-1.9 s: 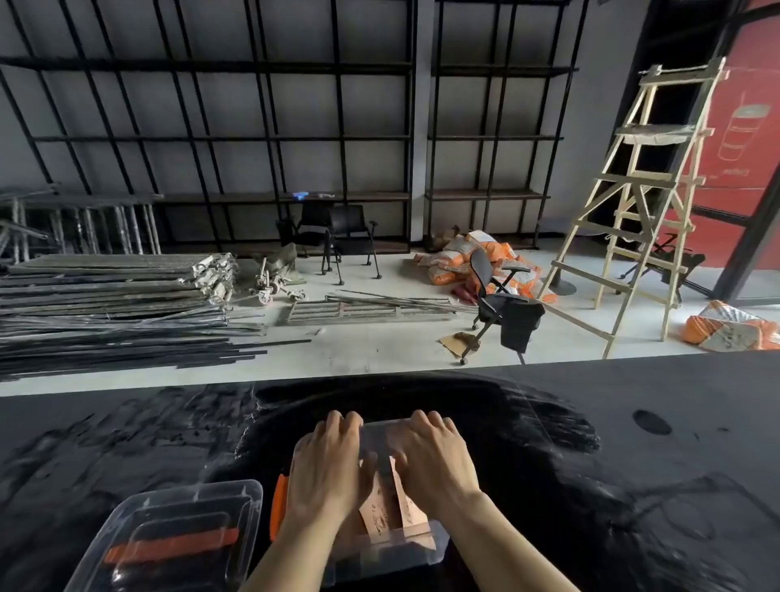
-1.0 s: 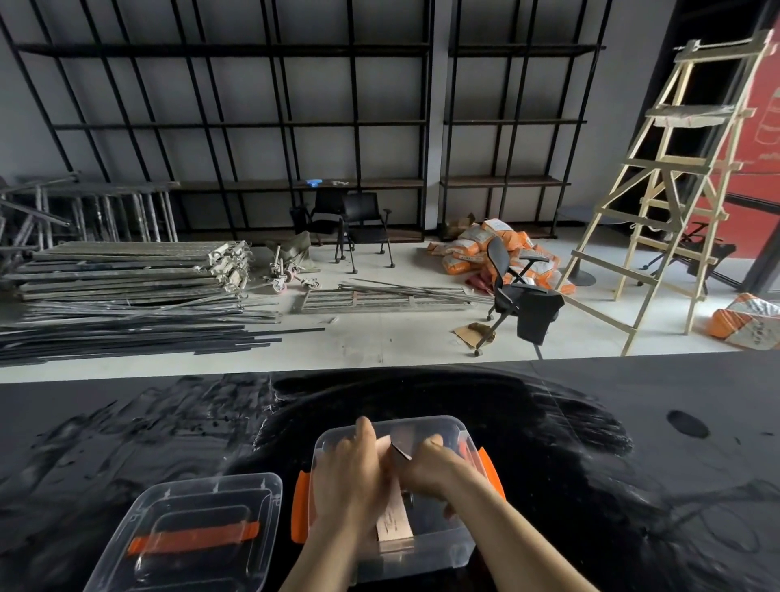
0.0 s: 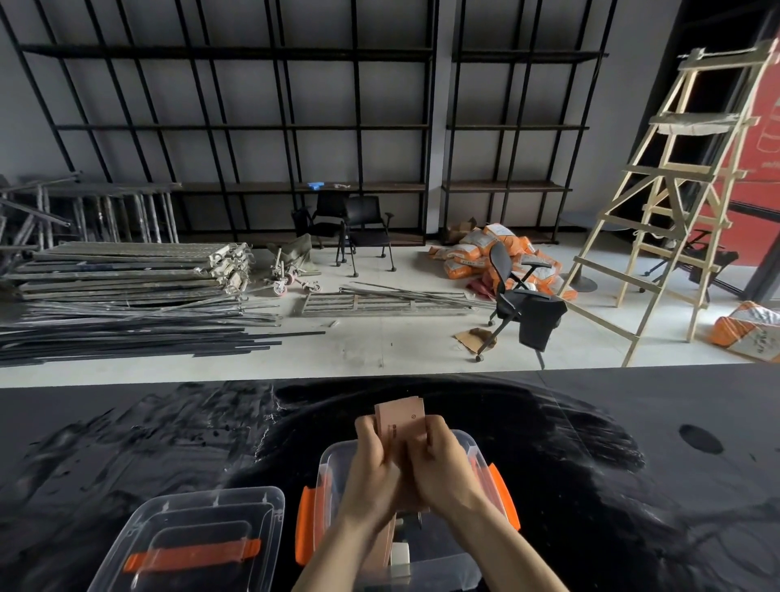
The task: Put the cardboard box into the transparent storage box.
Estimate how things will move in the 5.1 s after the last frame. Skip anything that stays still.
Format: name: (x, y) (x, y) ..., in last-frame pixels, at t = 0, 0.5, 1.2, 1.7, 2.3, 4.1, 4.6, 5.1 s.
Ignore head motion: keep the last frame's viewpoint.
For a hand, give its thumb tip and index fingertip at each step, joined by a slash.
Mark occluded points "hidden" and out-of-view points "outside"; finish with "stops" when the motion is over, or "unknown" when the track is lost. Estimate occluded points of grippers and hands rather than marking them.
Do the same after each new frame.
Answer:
transparent storage box with orange latches: (405, 515) (405, 515) (405, 515) (405, 515) (405, 515) (402, 502) (408, 499) (408, 499)
stack of flat brown cardboard packets: (402, 449) (422, 473) (423, 462) (427, 465) (410, 464) (449, 521) (444, 529) (444, 529)
single flat brown cardboard packet: (380, 549) (384, 543) (388, 535) (387, 468) hidden hidden hidden hidden
left hand: (400, 443)/(393, 440) (385, 513)/(380, 470) (377, 452)/(385, 444) (373, 456)/(364, 426) (403, 443)/(392, 446) (472, 512)/(470, 498) (417, 534)/(450, 498) (427, 563)/(453, 493)
right hand: (414, 441)/(409, 444) (429, 460)/(429, 443) (441, 457)/(429, 446) (442, 459)/(429, 445) (425, 449)/(419, 451) (479, 465)/(474, 453) (529, 449)/(506, 459) (498, 516)/(522, 471)

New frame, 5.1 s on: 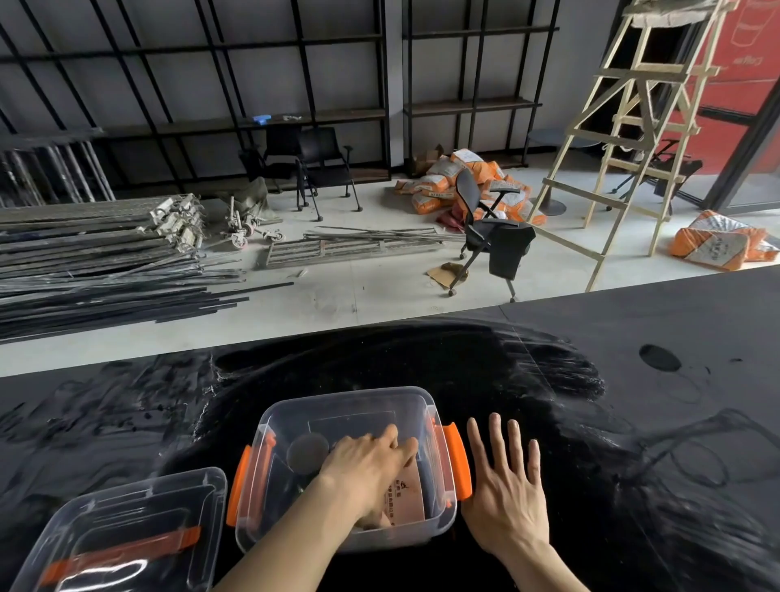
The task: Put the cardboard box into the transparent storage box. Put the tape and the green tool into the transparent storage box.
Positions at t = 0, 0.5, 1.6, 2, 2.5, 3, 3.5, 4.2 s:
transparent storage box with orange latches: (347, 470) (347, 470) (347, 470) (329, 481) (357, 478) stops
shiny metal cup: (312, 455) (311, 456) (324, 444) (330, 475) (335, 473) (331, 453) (314, 466) hidden
left hand: (380, 523)/(406, 449) (408, 496)/(384, 435) (405, 467)/(389, 435) (308, 470)/(315, 451) (307, 467)/(329, 444) (303, 471)/(322, 423) (333, 480)/(299, 458) (315, 478)/(319, 432)
right hand: (454, 464)/(480, 416) (454, 464)/(481, 416) (459, 468)/(478, 415) (379, 398)/(378, 367) (406, 414)/(392, 375) (400, 413)/(392, 376) (399, 416)/(392, 377) (389, 419)/(391, 374)

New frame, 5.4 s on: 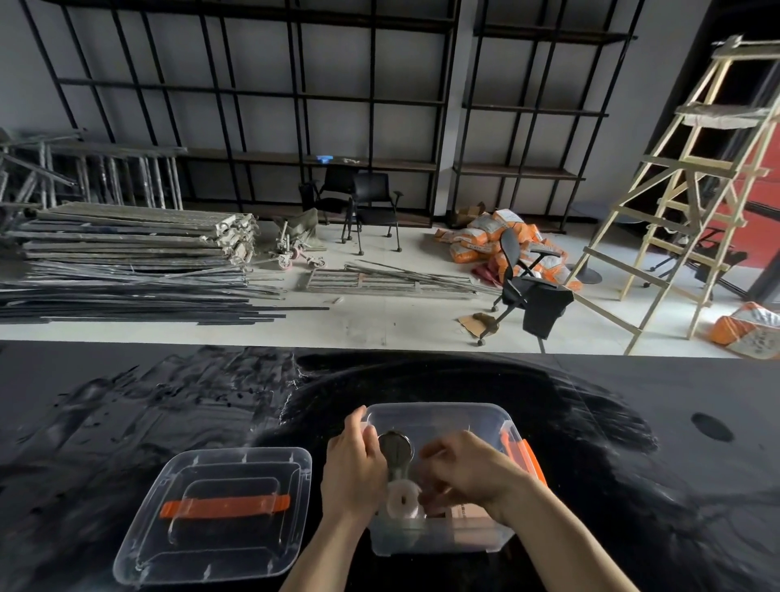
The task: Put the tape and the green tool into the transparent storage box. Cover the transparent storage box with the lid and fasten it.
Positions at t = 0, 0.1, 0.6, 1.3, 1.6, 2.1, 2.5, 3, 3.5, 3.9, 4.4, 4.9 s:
transparent storage box with orange latches: (439, 477) (439, 478) (439, 477) (437, 477) (439, 476) (442, 469) (440, 462) (436, 455) stops
transparent lid with orange handle: (224, 508) (224, 508) (224, 508) (224, 508) (224, 508) (224, 508) (224, 508) (226, 511) (206, 486) (309, 346) (437, 319) (437, 403)
stack of flat brown cardboard packets: (470, 514) (470, 514) (470, 514) (469, 509) (469, 510) (462, 474) stops
green tool with round white top: (401, 508) (397, 507) (397, 507) (396, 490) stops
left hand: (369, 424)/(364, 401) (369, 423)/(365, 400) (368, 422)/(364, 401) (370, 425)/(365, 404) (370, 425)/(365, 403) (369, 418)/(365, 396) (362, 404)/(348, 383) (157, 485)/(127, 477) (116, 468)/(91, 495) (217, 353)/(222, 351) (353, 312)/(356, 300) (375, 382)/(358, 362)
right hand: (424, 472)/(421, 472) (414, 479)/(412, 479) (402, 430)/(396, 466) (478, 499)/(443, 508) (470, 500)/(446, 507) (490, 419)/(488, 381) (492, 426)/(490, 385) (247, 462)/(250, 444) (247, 456)/(266, 454) (388, 325)/(385, 311) (528, 325)/(520, 315) (501, 360)/(505, 392)

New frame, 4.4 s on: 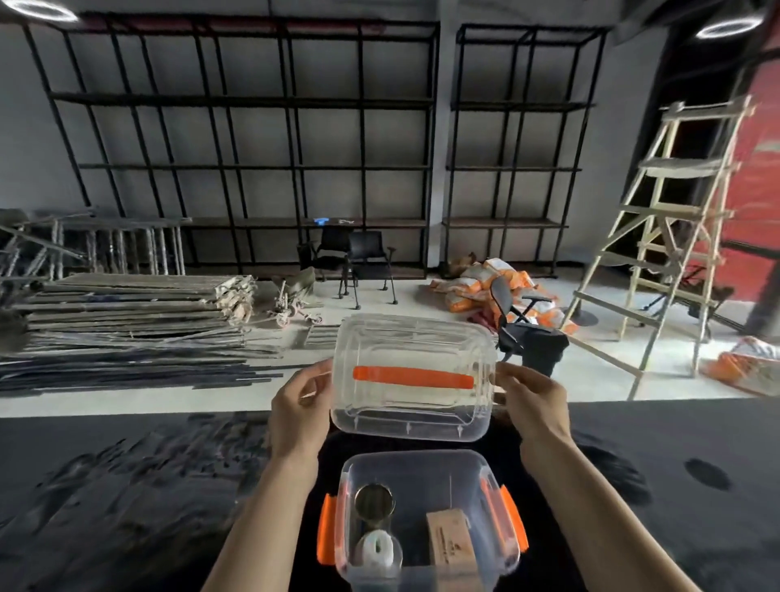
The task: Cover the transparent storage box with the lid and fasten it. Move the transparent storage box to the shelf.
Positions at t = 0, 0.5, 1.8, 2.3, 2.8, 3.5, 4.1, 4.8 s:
transparent storage box with orange latches: (420, 525) (420, 525) (425, 528) (425, 527) (475, 517) outside hidden hidden
transparent lid with orange handle: (413, 378) (420, 463) (420, 491) (422, 491) (468, 479) outside hidden hidden
left hand: (330, 377)/(333, 365) (355, 445)/(338, 425) (356, 470)/(339, 463) (359, 471)/(337, 460) (421, 459)/(397, 443) outside unknown
right hand: (498, 380)/(490, 371) (475, 417)/(482, 449) (492, 464)/(494, 475) (485, 462)/(491, 466) (534, 453)/(538, 451) outside unknown

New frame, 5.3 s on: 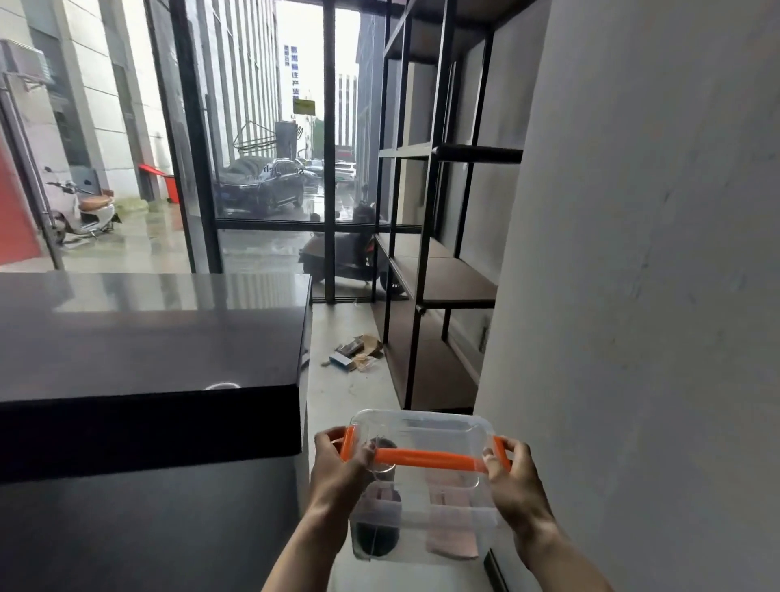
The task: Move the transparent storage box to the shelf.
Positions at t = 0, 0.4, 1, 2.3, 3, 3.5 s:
transparent storage box with orange latches: (422, 498) (420, 370) (391, 287) (384, 227) (426, 246) (426, 261)
transparent lid with orange handle: (423, 460) (423, 350) (390, 276) (385, 223) (430, 244) (430, 260)
left hand: (374, 436)/(349, 427) (394, 332)/(375, 331) (371, 267)/(360, 268) (376, 217)/(372, 217) (426, 238)/(429, 235) (426, 256)/(430, 254)
right hand: (492, 447)/(496, 437) (464, 340)/(467, 341) (413, 268)/(414, 270) (400, 221)/(403, 223) (440, 248)/(440, 251) (436, 261)/(439, 267)

